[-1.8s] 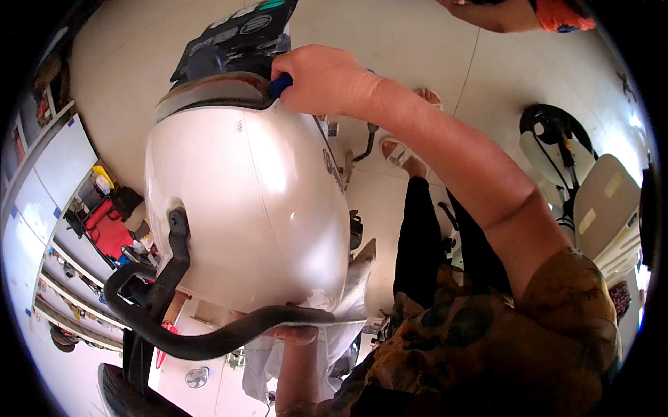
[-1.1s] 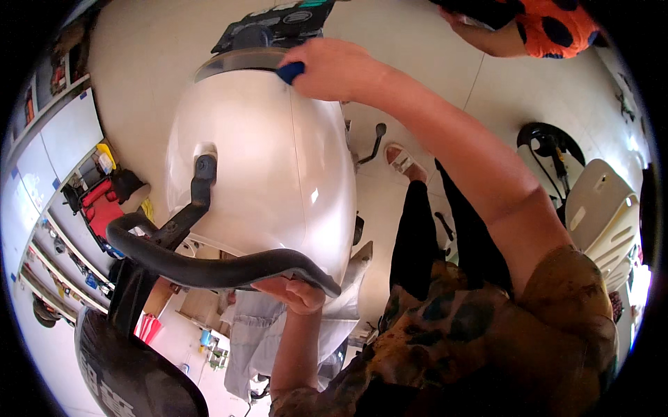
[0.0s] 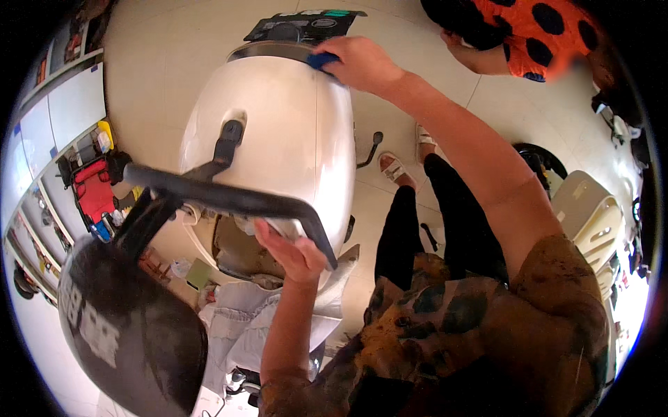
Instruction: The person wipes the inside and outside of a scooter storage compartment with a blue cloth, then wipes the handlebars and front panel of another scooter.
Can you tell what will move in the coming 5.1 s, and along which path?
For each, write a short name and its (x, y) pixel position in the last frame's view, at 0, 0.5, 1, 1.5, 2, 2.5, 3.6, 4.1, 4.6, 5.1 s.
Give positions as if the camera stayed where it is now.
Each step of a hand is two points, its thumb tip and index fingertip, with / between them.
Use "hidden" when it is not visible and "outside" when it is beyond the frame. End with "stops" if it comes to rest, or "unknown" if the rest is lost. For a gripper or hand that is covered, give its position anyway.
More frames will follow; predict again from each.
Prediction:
blue cloth: (322, 60) (423, 187) (353, 317) (341, 325) (355, 336) (190, 215) (225, 215) (265, 199) (275, 213) (222, 180)
left hand: (301, 236)/(258, 215) (307, 208)/(262, 191) (364, 313)/(355, 289) (342, 332)/(338, 321) (346, 349)/(344, 333) (355, 348)/(357, 336) (358, 341)/(365, 331) (353, 337)/(358, 328) (362, 331)/(368, 324) (362, 328)/(367, 321)
right hand: (326, 65)/(316, 52) (412, 168)/(412, 156) (353, 348)/(336, 330) (353, 326)/(315, 309) (375, 332)/(344, 320) (185, 215)/(167, 208) (214, 221)/(205, 198) (255, 203)/(247, 183) (263, 203)/(258, 210) (222, 181)/(200, 166)

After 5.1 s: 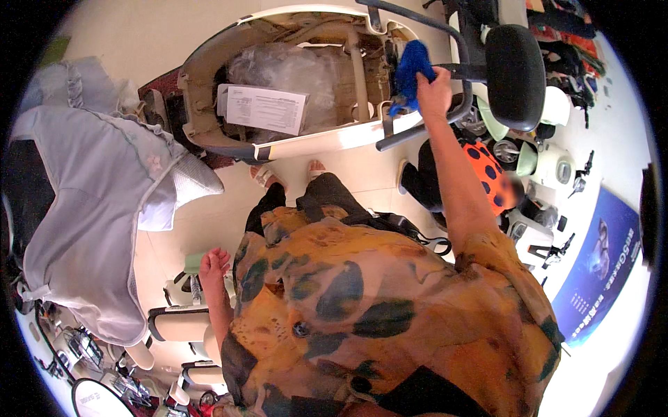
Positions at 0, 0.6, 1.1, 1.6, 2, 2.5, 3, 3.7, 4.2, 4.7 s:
blue cloth: (412, 71) (389, 80) (329, 64) (348, 94) (332, 100) (309, 43) (347, 86) (341, 70) (334, 57) (343, 117)
left hand: (213, 252)/(219, 249) (214, 244)/(221, 241) (236, 264)/(241, 263) (256, 257)/(262, 255) (251, 262)/(256, 259) (259, 261)/(265, 258) (266, 256)/(273, 253) unknown
right hand: (420, 75)/(433, 68) (405, 90)/(406, 78) (345, 58)/(339, 52) (358, 88)/(357, 86) (341, 97)/(338, 86) (321, 39)/(319, 37) (354, 64)/(354, 61) (358, 65)/(360, 64) (349, 53)/(344, 49) (364, 119)/(355, 111)

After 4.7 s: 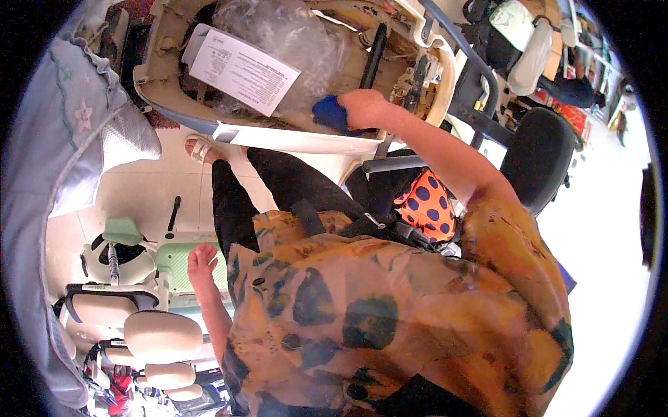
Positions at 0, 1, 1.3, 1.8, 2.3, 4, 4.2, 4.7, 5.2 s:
blue cloth: (330, 113) (316, 127) (259, 109) (260, 114) (294, 93) (356, 6) (322, 7) (352, 5) (326, 14)
left hand: (198, 248)/(205, 244) (198, 252)/(204, 247) (192, 258)/(199, 252) (200, 251)/(205, 248) (306, 298)/(333, 264) (199, 107)/(184, 113) (199, 106)/(186, 110) (203, 107)/(192, 115) (201, 103)/(186, 115)
right hand: (354, 124)/(346, 110) (322, 137)/(314, 130) (269, 111)/(265, 103) (270, 116)/(268, 109) (306, 82)/(302, 82) (360, 14)/outside (341, 19)/(330, 5) (374, 24)/(376, 22) (339, 18)/(338, 14)

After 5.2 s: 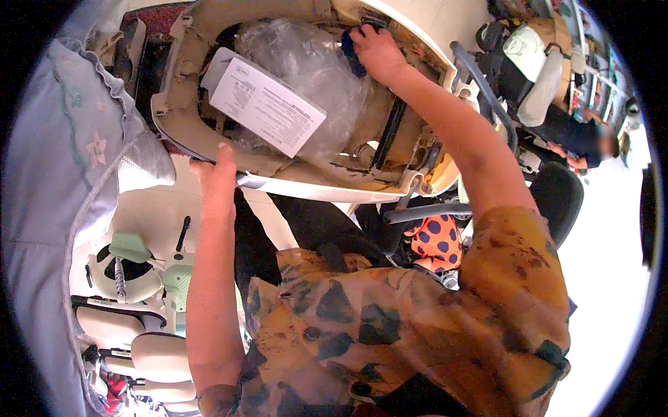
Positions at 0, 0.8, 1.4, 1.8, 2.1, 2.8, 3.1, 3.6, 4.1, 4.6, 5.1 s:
blue cloth: (353, 50) (360, 54) (373, 90) (345, 51) (333, 38) (351, 44) (392, 65) (362, 50) (369, 79) (388, 80) (384, 72)
left hand: (224, 142)/(206, 149) (223, 142)/(206, 150) (232, 144)/(213, 154) (226, 147)/(202, 153) (223, 153)/(198, 162) (223, 149)/(196, 153) (227, 151)/(200, 156) (222, 143)/(197, 153) (225, 140)/(203, 152) stops
right hand: (366, 56)/(364, 50) (379, 59)/(379, 54) (390, 81)/(390, 77) (355, 54)/(354, 48) (346, 48)/(347, 40) (376, 56)/(374, 51) (419, 73)/(420, 70) (377, 61)/(381, 58) (391, 83)/(391, 78) (398, 107)/(401, 111) (398, 74)/(411, 74)

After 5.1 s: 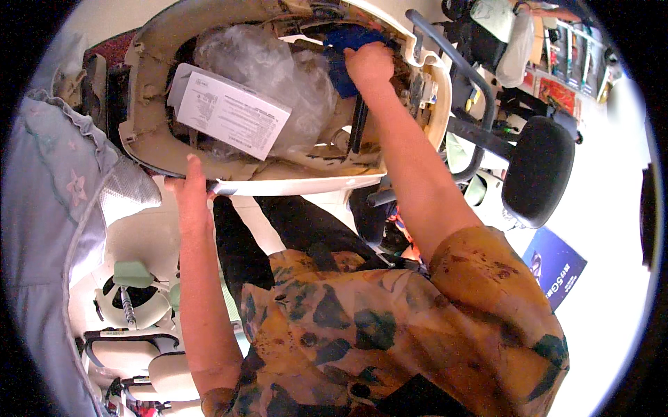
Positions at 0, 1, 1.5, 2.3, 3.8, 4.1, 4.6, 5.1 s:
blue cloth: (344, 54) (365, 45) (358, 47) (340, 145) (283, 165) (339, 161) (277, 159) (327, 163)
right hand: (359, 54)/(373, 52) (386, 49)/(399, 56) (375, 48)/(382, 58) (353, 135)/(346, 125) (283, 162)/(274, 155) (354, 168)/(338, 159) (271, 151)/(260, 134) (349, 166)/(340, 149)

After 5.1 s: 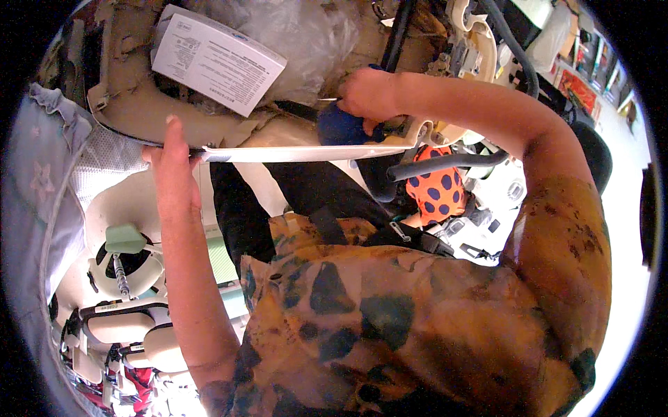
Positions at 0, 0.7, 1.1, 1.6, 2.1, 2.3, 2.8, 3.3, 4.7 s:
blue cloth: (341, 123) (353, 117) (288, 101) (179, 122) (162, 131) (171, 126) (196, 100) (165, 74) outside
left hand: (175, 114)/(167, 131) (176, 114)/(164, 128) (172, 117)/(159, 131) (165, 124)/(160, 132) (164, 124)/(158, 142) (161, 122)/(157, 140) (174, 118)/(158, 139) (177, 120)/(155, 138) (189, 118)/(158, 133)
right hand: (367, 129)/(358, 109) (369, 116)/(353, 106) (313, 123)/(315, 97) (193, 138)/(195, 128) (174, 136)/(155, 129) (175, 132)/(160, 129) (204, 88)/(188, 81) (173, 63)/(164, 52) (144, 1)/outside

